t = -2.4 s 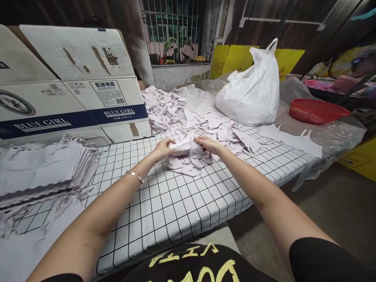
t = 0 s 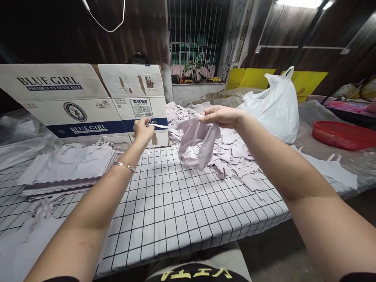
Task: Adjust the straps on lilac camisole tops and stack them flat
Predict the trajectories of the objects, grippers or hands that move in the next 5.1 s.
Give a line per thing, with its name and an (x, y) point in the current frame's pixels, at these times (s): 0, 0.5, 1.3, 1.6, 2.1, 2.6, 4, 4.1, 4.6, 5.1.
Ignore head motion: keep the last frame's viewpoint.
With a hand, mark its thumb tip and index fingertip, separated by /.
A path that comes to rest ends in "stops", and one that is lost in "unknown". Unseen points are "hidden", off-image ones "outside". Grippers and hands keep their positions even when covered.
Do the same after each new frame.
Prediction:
lilac camisole top: (197, 141) (203, 144) (179, 145) (171, 141) (168, 132) (186, 144) (183, 197) (182, 199) (177, 209) (182, 205)
left hand: (156, 126)/(155, 122) (182, 143)/(173, 133) (181, 117)/(183, 117) (149, 110)/(152, 107) (138, 117)/(137, 113) (179, 155)/(181, 147) (144, 225)/(150, 222) (143, 230)/(150, 226) (160, 174)/(152, 175) (155, 156)/(153, 152)
right hand: (199, 121)/(204, 121) (198, 113)/(199, 116) (183, 146)/(185, 140) (189, 158)/(189, 153) (200, 126)/(203, 121) (197, 116)/(197, 112) (224, 203)/(221, 198) (224, 207)/(221, 202) (165, 214)/(159, 201) (158, 229)/(149, 210)

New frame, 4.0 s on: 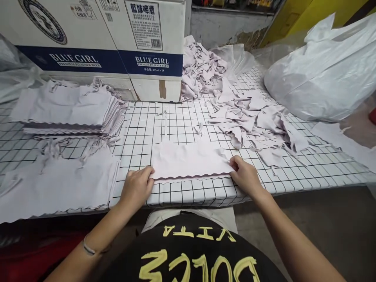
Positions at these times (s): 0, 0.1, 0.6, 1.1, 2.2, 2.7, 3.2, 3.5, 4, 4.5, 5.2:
lilac camisole top: (191, 160) (190, 161) (184, 170) (189, 167) (186, 166) (181, 168) (186, 169) (186, 170) (185, 171) (184, 172) (177, 167)
left hand: (150, 178)/(155, 176) (149, 183)/(155, 180) (167, 133)/(158, 133) (163, 111)/(160, 106) (170, 137)/(170, 135) (175, 143)/(176, 143) (176, 162)/(173, 161) (177, 163)/(176, 163) (178, 162)/(177, 166) (175, 162)/(175, 166) (152, 186)/(163, 168)
right hand: (234, 173)/(232, 167) (233, 176)/(231, 171) (171, 173)/(165, 160) (163, 185)/(155, 166) (178, 131)/(181, 131) (177, 139)/(182, 141) (181, 146)/(186, 142) (179, 155)/(183, 151) (181, 159)/(181, 157) (177, 160)/(178, 159) (192, 179)/(186, 164)

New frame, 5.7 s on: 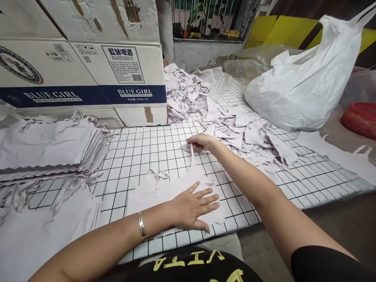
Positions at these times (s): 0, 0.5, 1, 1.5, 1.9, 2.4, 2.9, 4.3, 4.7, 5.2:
lilac camisole top: (175, 200) (178, 200) (174, 209) (177, 207) (181, 208) (178, 204) (176, 204) (175, 204) (175, 206) (8, 206)
left hand: (213, 232)/(222, 205) (210, 184)/(220, 183) (204, 170)/(209, 165) (201, 164)/(205, 160) (196, 166)/(192, 174) (191, 191)/(189, 190) (193, 190)/(192, 196) (142, 208)/(129, 204) (139, 215)/(127, 207) outside
right hand: (185, 141)/(190, 143) (200, 124)/(199, 125) (211, 192)/(206, 181) (224, 225)/(215, 221) (216, 191)/(217, 191) (200, 175)/(203, 171) (196, 187)/(200, 183) (211, 187)/(221, 188) (212, 202)/(222, 206) (119, 155)/(123, 151)

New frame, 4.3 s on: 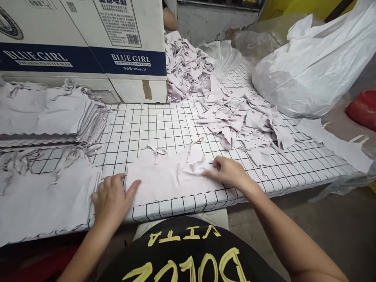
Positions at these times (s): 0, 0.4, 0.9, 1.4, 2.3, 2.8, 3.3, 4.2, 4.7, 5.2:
lilac camisole top: (172, 175) (172, 175) (41, 146) (38, 198) (42, 200) (38, 199) (36, 201) stops
left hand: (140, 178)/(128, 174) (137, 181)/(126, 175) outside outside (77, 204)/(64, 186) (77, 204)/(74, 185) (75, 207)/(71, 189) (57, 184)/(61, 184) (15, 215)/(24, 218) outside
right hand: (206, 163)/(216, 164) (207, 174)/(216, 178) (114, 118)/(118, 113) (69, 200)/(73, 196) (58, 135)/(54, 133) (48, 165)/(60, 160) (150, 131)/(147, 133) (136, 169)/(137, 171) (161, 166)/(159, 166) (145, 180)/(143, 180)

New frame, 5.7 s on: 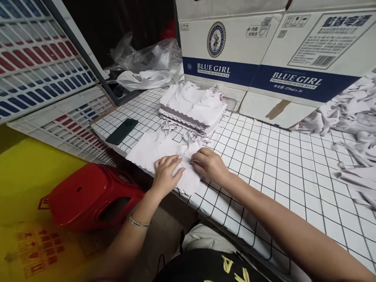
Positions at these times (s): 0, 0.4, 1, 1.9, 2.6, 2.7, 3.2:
lilac camisole top: (166, 158) (166, 158) (170, 160) (169, 159) (169, 158) (168, 159) (232, 181)
left hand: (183, 168)/(183, 161) (183, 168)/(183, 160) (146, 151)/(140, 146) (137, 143)/(141, 143) (139, 151)/(139, 146) (135, 162)/(127, 154) (216, 156)/(234, 155)
right hand: (195, 162)/(193, 161) (188, 156)/(187, 157) (199, 158)/(203, 160) (200, 167)/(205, 163) (196, 161)/(203, 159) (191, 167)/(200, 156) (269, 202)/(270, 178)

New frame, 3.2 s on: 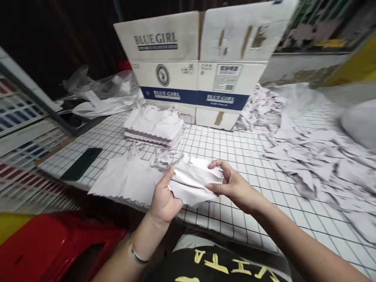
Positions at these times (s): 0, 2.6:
lilac camisole top: (193, 181) (286, 98)
left hand: (173, 164)/(189, 160) (290, 88)/(290, 86)
right hand: (209, 186)/(211, 170) (293, 78)/(297, 81)

